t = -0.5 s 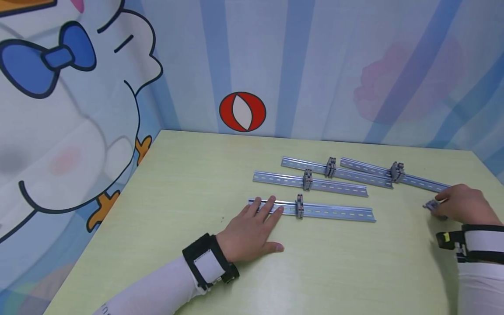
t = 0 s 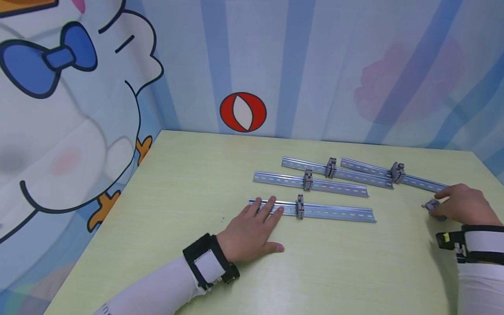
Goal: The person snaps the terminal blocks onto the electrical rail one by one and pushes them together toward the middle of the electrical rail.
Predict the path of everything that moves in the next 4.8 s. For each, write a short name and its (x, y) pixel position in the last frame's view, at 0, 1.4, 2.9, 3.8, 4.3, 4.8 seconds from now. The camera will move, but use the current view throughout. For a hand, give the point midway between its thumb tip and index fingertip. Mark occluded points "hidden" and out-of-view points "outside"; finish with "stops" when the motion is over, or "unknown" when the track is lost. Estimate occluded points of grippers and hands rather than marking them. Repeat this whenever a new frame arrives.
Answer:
grey terminal block: (431, 205) (401, 209) (373, 212) (371, 211) (371, 212) (367, 212)
right hand: (422, 204) (386, 202) (358, 204) (361, 198) (361, 202) (357, 201)

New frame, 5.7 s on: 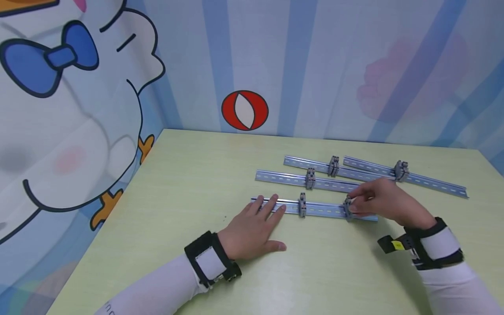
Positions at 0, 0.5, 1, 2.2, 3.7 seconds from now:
grey terminal block: (349, 208) (336, 207) (328, 207) (307, 204) (298, 201)
right hand: (341, 199) (329, 199) (321, 198) (304, 198) (357, 203)

